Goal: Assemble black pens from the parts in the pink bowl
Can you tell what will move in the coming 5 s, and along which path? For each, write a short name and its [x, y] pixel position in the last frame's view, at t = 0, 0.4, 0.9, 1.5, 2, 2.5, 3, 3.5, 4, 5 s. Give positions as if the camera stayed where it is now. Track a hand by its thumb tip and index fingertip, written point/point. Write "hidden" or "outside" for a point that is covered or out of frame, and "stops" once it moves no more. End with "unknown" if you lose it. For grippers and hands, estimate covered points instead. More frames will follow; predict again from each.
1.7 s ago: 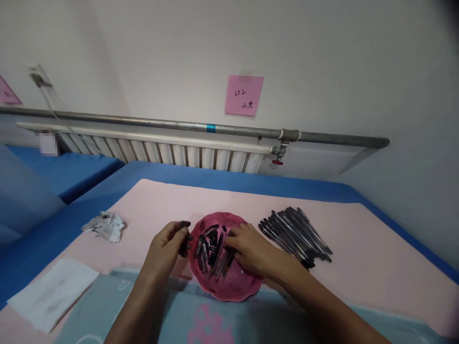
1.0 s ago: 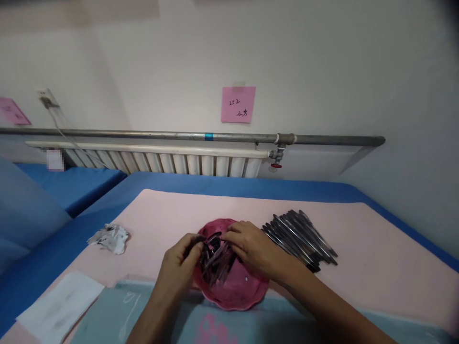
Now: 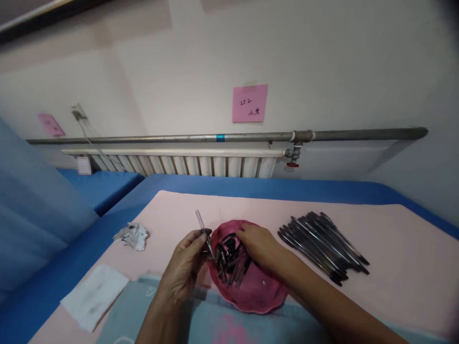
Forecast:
clear pen barrel: [205, 234] [204, 235] [201, 240] [201, 236] [188, 230] [186, 230] [188, 231] [188, 231] [206, 237] [218, 247]
left hand: [210, 234]/[210, 232] [209, 236]/[209, 232] [206, 237]/[205, 233] [205, 234]/[202, 232] [191, 230]/[188, 225] [186, 230]/[184, 228] [188, 231]/[186, 228] [190, 231]/[187, 230] [211, 235]/[208, 235] [224, 246]/[223, 251]
right hand: [241, 237]/[236, 241] [246, 238]/[239, 239] [240, 247]/[236, 251] [235, 248]/[232, 257] [237, 245]/[235, 253] [236, 238]/[226, 239] [237, 238]/[227, 238] [241, 235]/[232, 237] [237, 240]/[230, 243] [247, 218]/[240, 208]

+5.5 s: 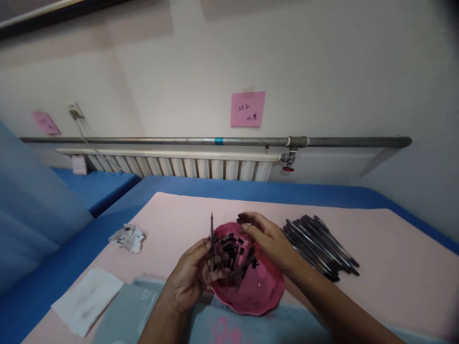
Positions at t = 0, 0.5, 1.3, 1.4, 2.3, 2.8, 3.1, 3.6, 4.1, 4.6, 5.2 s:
clear pen barrel: [212, 248] [193, 235] [186, 232] [186, 233] [190, 235] [191, 235] [197, 238] stops
thin ink refill: [212, 239] [189, 231] [182, 229] [182, 229] [186, 230] [187, 231] [191, 237] [193, 239] [193, 237] [194, 238] [195, 233]
small black end plug: hidden hidden hidden hidden hidden [227, 242] [222, 243] [222, 244] [220, 244] [216, 249] [208, 261]
left hand: [215, 243]/[217, 241] [192, 235]/[193, 232] [188, 233]/[187, 231] [188, 234]/[187, 230] [193, 236]/[190, 232] [196, 236]/[194, 231] [206, 237]/[201, 236] [211, 237]/[205, 236] [211, 239]/[205, 237] [215, 238]/[206, 238] [207, 236]/[204, 230]
right hand: [243, 223]/[237, 216] [255, 232]/[248, 236] [229, 250]/[220, 252] [231, 246]/[222, 249] [231, 255]/[227, 260] [230, 242]/[223, 242] [226, 242]/[225, 237] [226, 244]/[222, 245] [225, 248]/[222, 252] [223, 253]/[223, 254] [243, 223]/[242, 229]

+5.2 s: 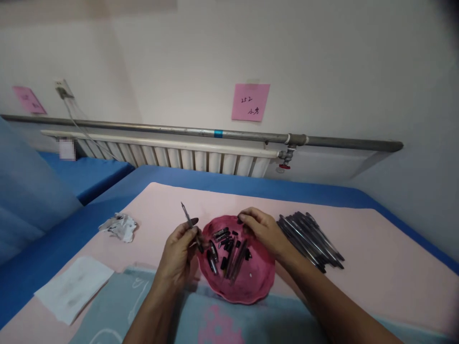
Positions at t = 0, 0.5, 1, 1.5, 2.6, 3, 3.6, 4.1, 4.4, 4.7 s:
clear pen barrel: [192, 229] [191, 239] [195, 239] [195, 238] [218, 245] [218, 243] [210, 250] [197, 242] [197, 244] [200, 244]
thin ink refill: [190, 224] [192, 231] [196, 230] [196, 230] [220, 239] [221, 236] [208, 236] [198, 235] [199, 238] [202, 238]
small black end plug: [202, 251] [189, 269] [191, 269] [191, 267] hidden hidden hidden [189, 272] stops
black pen grip sleeve: hidden hidden hidden hidden [238, 209] [231, 217] [221, 230] [203, 218] [204, 220] [207, 220]
left hand: [203, 227]/[199, 221] [195, 224]/[201, 225] [200, 224]/[205, 226] [200, 224]/[205, 227] [224, 238]/[220, 252] [224, 236]/[220, 251] [221, 233]/[219, 241] [202, 223]/[206, 231] [203, 224]/[205, 232] [206, 225]/[205, 236]
right hand: [239, 216]/[237, 221] [243, 229]/[239, 233] [233, 238]/[231, 243] [232, 238]/[228, 240] [241, 206]/[240, 202] [234, 213]/[233, 209] [223, 228]/[222, 216] [239, 224]/[236, 225] [229, 241]/[221, 244] [228, 241]/[222, 247]

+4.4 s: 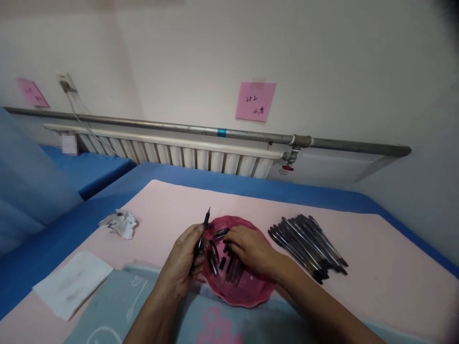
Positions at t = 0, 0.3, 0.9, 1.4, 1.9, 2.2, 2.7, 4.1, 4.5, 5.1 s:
clear pen barrel: [199, 245] [202, 245] [203, 246] [213, 246] [214, 245] [214, 246] [214, 245] [215, 246] [208, 243] [196, 237]
black pen grip sleeve: [207, 220] [209, 220] [211, 222] [222, 228] [227, 231] [226, 232] [226, 233] [226, 232] [217, 228] [203, 220]
silver pen tip cone: hidden hidden hidden [235, 218] [235, 218] [234, 222] [233, 226] [232, 224] [222, 219] [206, 210]
left hand: [205, 224]/[207, 232] [208, 226]/[207, 236] [211, 227]/[208, 239] [220, 231]/[221, 239] [225, 235]/[229, 239] [226, 236]/[229, 241] [229, 237]/[229, 240] [225, 238]/[230, 237] unknown
right hand: [230, 243]/[223, 245] [229, 243]/[223, 248] [233, 244]/[224, 247] [235, 221]/[231, 216] [236, 220]/[237, 214] [233, 226]/[231, 217] [229, 226]/[232, 228] [232, 225]/[230, 224] [241, 217]/[237, 214] [248, 226]/[241, 228]

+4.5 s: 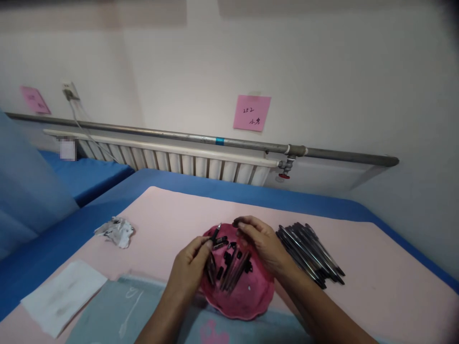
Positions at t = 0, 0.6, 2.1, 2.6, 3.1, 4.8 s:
clear pen barrel: [205, 251] [193, 246] hidden [215, 251] [216, 249] hidden
black pen grip sleeve: [214, 236] [200, 228] hidden [223, 241] [223, 234] hidden
silver pen tip cone: [219, 227] [204, 218] hidden hidden hidden hidden
clear and black pen cap: hidden [220, 241] [231, 221] [231, 224] [228, 226] hidden
right hand: [238, 225]/[234, 222] [245, 234]/[238, 236] [231, 228]/[230, 219] [230, 228]/[232, 223] [226, 236]/[225, 230] [245, 260]/[239, 269]

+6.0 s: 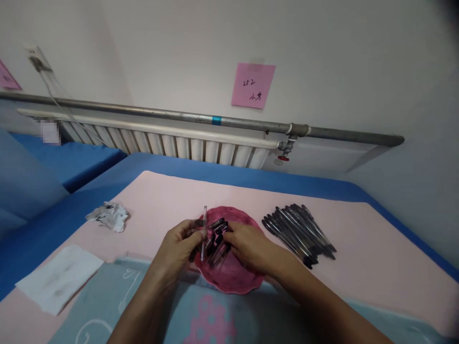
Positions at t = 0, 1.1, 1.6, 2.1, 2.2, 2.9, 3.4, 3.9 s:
clear pen barrel: [204, 233] [190, 219] [208, 232] [212, 235] [211, 235] [211, 236] [193, 230] [187, 216]
thin ink refill: hidden [247, 223] [240, 208] [235, 210] [235, 210] [238, 208] [195, 214] [182, 209]
left hand: [211, 228]/[209, 227] [189, 219]/[188, 216] [214, 232]/[217, 234] [212, 237]/[217, 236] [212, 237]/[217, 235] [214, 238]/[215, 237] [199, 218]/[200, 215] [190, 214]/[186, 213]
right hand: [233, 241]/[224, 248] [229, 227]/[226, 224] [250, 204]/[233, 195] [249, 206]/[232, 195] [249, 206]/[233, 195] [245, 209]/[230, 197] [252, 207]/[243, 206] [253, 240]/[248, 245]

